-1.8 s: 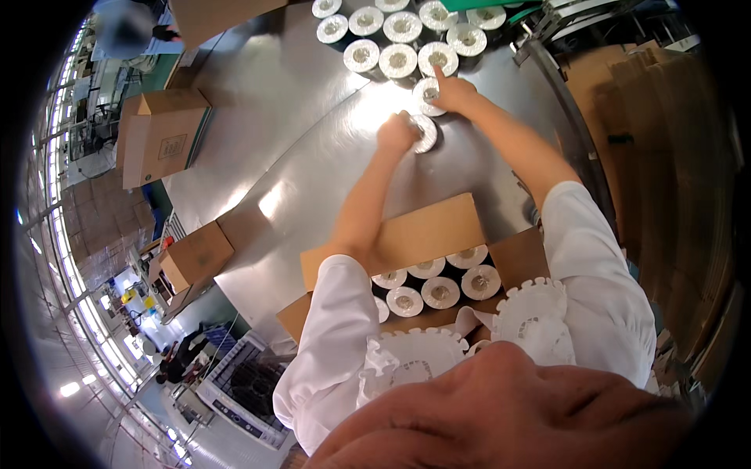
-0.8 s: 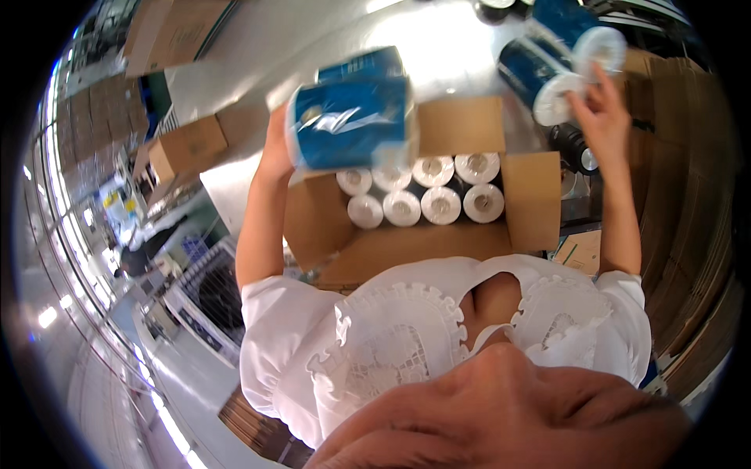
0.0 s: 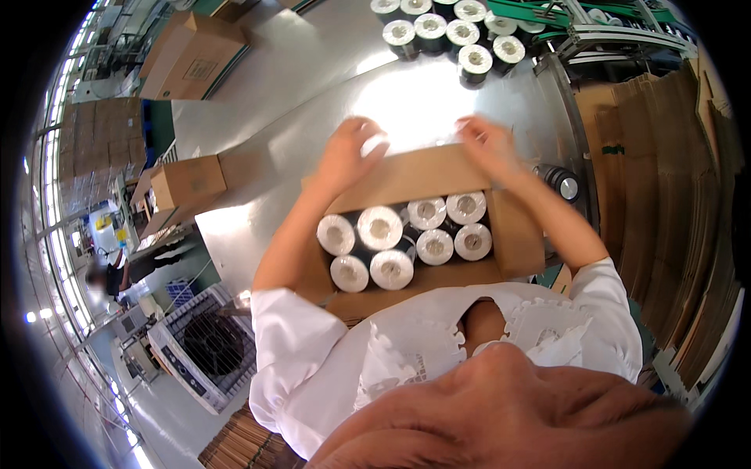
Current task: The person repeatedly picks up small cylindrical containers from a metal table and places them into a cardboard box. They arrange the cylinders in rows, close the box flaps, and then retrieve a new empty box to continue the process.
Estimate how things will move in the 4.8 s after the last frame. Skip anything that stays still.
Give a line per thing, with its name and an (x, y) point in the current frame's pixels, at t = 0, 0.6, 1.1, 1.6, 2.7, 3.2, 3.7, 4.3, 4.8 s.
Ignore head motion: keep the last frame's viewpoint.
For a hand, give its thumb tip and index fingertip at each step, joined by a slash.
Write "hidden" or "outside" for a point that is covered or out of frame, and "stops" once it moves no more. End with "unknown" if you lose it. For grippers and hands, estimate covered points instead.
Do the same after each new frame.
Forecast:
brown cardboard box: (417, 234) (417, 234) (417, 234) (417, 234) (409, 206) (369, 244) (234, 253) (192, 259) (192, 259)
pair of blue-wrapped paper rolls: (452, 49) (460, 51) (451, 103) (422, 243) hidden hidden hidden hidden hidden
pair of blue-wrapped paper rolls: (505, 40) (505, 68) (504, 95) (471, 217) hidden hidden hidden hidden hidden
left hand: (380, 149)/(383, 131) (468, 68)/(461, 52) (403, 106)/(406, 93) (431, 245)/(435, 228) (392, 195)/(381, 179) (424, 252)/(400, 231) (271, 248)/(247, 232) (403, 236)/(398, 223) (396, 245)/(390, 230)
right hand: (464, 136)/(459, 124) (503, 73)/(505, 51) (497, 103)/(509, 78) (498, 229)/(491, 183) (492, 203)/(507, 175) (445, 226)/(450, 198) (422, 265)/(418, 254) (683, 186)/(691, 185) unknown

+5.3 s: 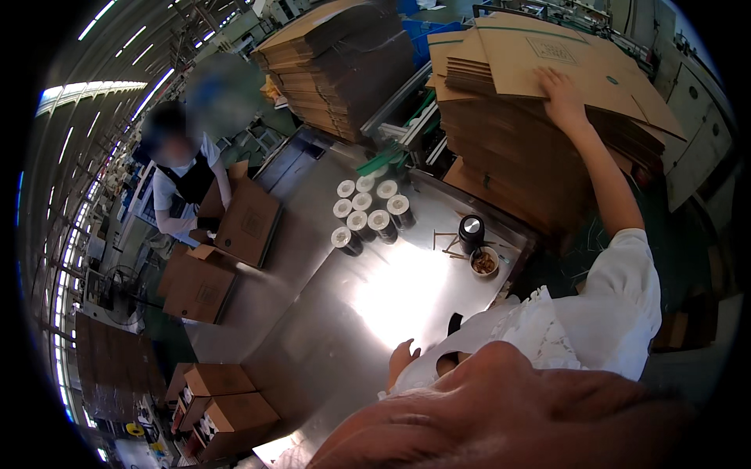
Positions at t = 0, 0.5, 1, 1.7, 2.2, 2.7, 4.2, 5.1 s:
brown cardboard box: (569, 68) (442, 215) (348, 362) (369, 345) (386, 331) (384, 330) (355, 370) (418, 317)
left hand: (417, 350)/(409, 340) (391, 313)/(369, 309) (296, 400)/(282, 400) (313, 394)/(306, 384) (372, 369)/(371, 372) (414, 378)/(414, 369) (286, 407)/(284, 393) (346, 376)/(347, 367)
right hand: (549, 93)/(536, 79) (460, 287)/(439, 273) (405, 282)/(402, 270) (375, 288)/(383, 264) (417, 284)/(442, 273) (413, 292)/(432, 288) (402, 335)/(404, 321) (371, 384)/(361, 362)

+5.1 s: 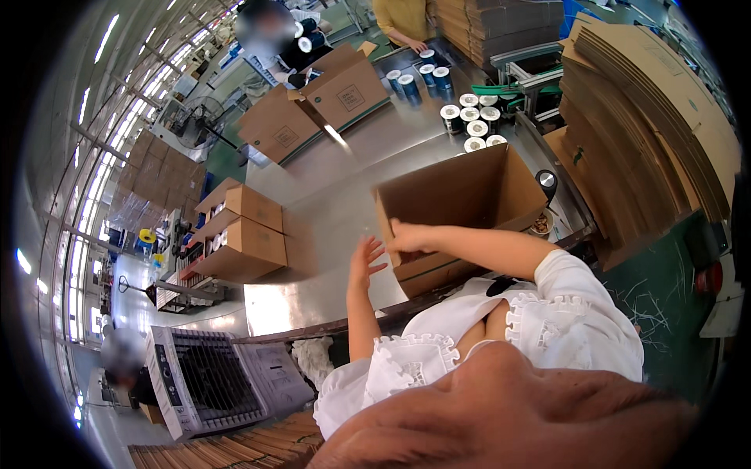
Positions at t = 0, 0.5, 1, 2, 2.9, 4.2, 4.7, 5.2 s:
brown cardboard box: (460, 217) (450, 226) (463, 227) (439, 231) stops
pair of blue-wrapped paper rolls: hidden (463, 161) (463, 161) (463, 161) (417, 143) (414, 254) stops
pair of blue-wrapped paper rolls: hidden (483, 134) (483, 134) (483, 134) (504, 113) (440, 251) stops
pair of blue-wrapped paper rolls: hidden hidden hidden hidden hidden (443, 139) (449, 147) (407, 167)
pair of blue-wrapped paper rolls: hidden hidden hidden hidden hidden (479, 123) (477, 130) (473, 150)
left hand: (369, 240)/(373, 238) (377, 231)/(373, 235) (402, 238)/(392, 238) (462, 204)/(458, 211) (396, 155)/(398, 153) (448, 149)/(445, 135) (457, 149)/(450, 145) (391, 150)/(396, 147)
right hand: (387, 251)/(389, 232) (512, 196)/(525, 156) (529, 211)/(539, 206) (528, 194)/(534, 197) (518, 124)/(516, 107) (493, 130)/(499, 127) (483, 136)/(479, 118) (477, 153)/(474, 141)

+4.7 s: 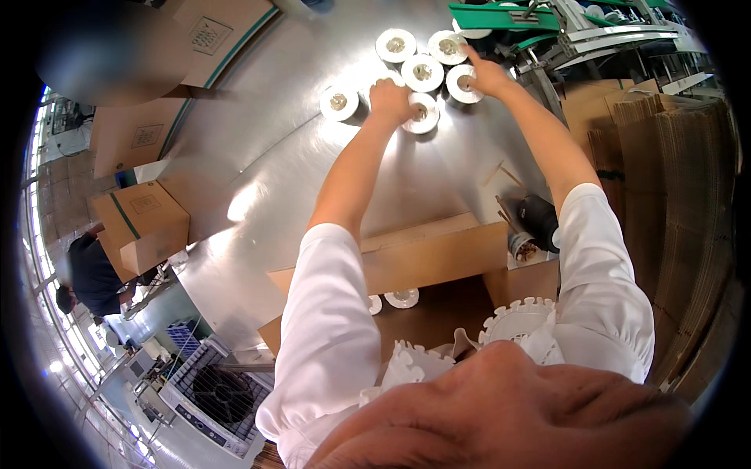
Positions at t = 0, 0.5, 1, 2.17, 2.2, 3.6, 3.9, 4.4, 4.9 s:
pair of blue-wrapped paper rolls: (405, 102) (340, 323) (439, 270) (431, 283) stops
pair of blue-wrapped paper rolls: (456, 66) (450, 112) (453, 307) (465, 267) (468, 268) hidden hidden (466, 273) (466, 273)
left hand: (420, 111)/(407, 96) (299, 294)/(306, 279) (450, 280)/(448, 263) (399, 287)/(395, 275) (399, 287)/(395, 275) (392, 277)/(385, 257) (390, 275)/(384, 259) (384, 279)/(381, 269) (376, 294)/(367, 280)
right hand: (468, 82)/(463, 45) (456, 124)/(452, 96) (499, 323)/(486, 307) (478, 282)/(471, 257) (478, 283)/(472, 258) (465, 254)/(465, 240) (464, 255)/(465, 242) (457, 250)/(460, 238) (451, 273)/(454, 261)

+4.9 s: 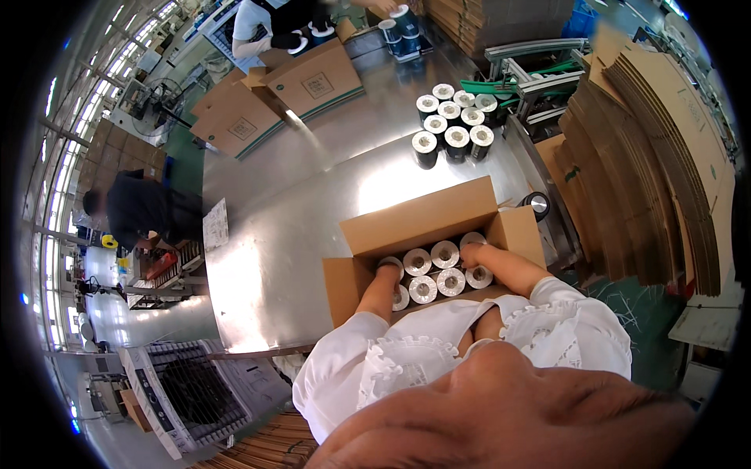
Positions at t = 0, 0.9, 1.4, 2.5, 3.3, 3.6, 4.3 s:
pair of blue-wrapped paper rolls: (440, 143) (440, 143) (440, 143) (423, 162) (407, 272) (380, 280) hidden
pair of blue-wrapped paper rolls: hidden hidden (490, 141) (480, 143) (474, 220) (413, 271) (405, 252)
left hand: (398, 294)/(391, 284) (398, 292)/(392, 282) (402, 289)/(397, 278) (437, 163)/(426, 153) (393, 271)/(390, 262) (383, 287)/(385, 283) (435, 146)/(435, 129)
right hand: (464, 269)/(468, 262) (465, 267)/(468, 261) (470, 267)/(473, 261) (493, 150)/(480, 134) (511, 240)/(496, 217) (420, 280)/(412, 263) (461, 152)/(472, 144)

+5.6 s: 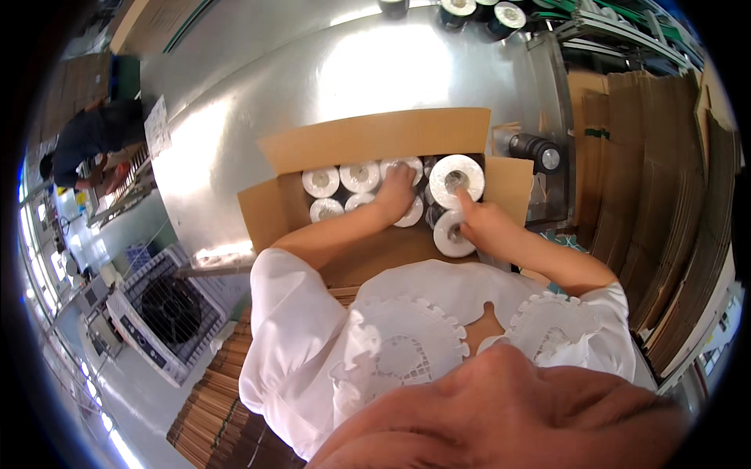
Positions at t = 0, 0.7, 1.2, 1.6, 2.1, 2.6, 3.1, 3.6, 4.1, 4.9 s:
pair of blue-wrapped paper rolls: (404, 191) (409, 174) (409, 174) (409, 174) (409, 174) (409, 174) (409, 174) (409, 174) hidden hidden
pair of blue-wrapped paper rolls: (455, 206) (449, 177) (449, 177) (449, 177) (449, 177) (449, 177) (449, 177) (449, 177) (449, 177) hidden
pair of blue-wrapped paper rolls: hidden (419, 3) (393, 0) (395, 38) (350, 207) (303, 207) (303, 211) (304, 215) stops
pair of blue-wrapped paper rolls: hidden (510, 18) (496, 23) (491, 75) (528, 94) (348, 199) (349, 207) stops
pair of blue-wrapped paper rolls: hidden hidden hidden hidden hidden hidden (399, 1) (419, 4) (346, 109) (393, 193)
pair of blue-wrapped paper rolls: hidden hidden hidden hidden hidden hidden (493, 9) (485, 13) (530, 50) (453, 197)
left hand: (407, 198)/(410, 190) (438, 18)/(418, 3) (393, 14)/outside (392, 49)/(388, 37) (321, 215)/(321, 197) (311, 213)/(314, 203) (393, 8)/outside (435, 7)/(411, 7) (337, 97)/(351, 94) (324, 196)/(313, 170)
right hand: (466, 229)/(458, 196) (507, 33)/(527, 28) (483, 26)/(509, 19) (490, 85)/(497, 64) (542, 144)/(564, 108) (364, 219)/(352, 181) (484, 23)/(506, 20) (472, 7)/(502, 25) (540, 70)/(553, 50) (479, 221)/(477, 202)

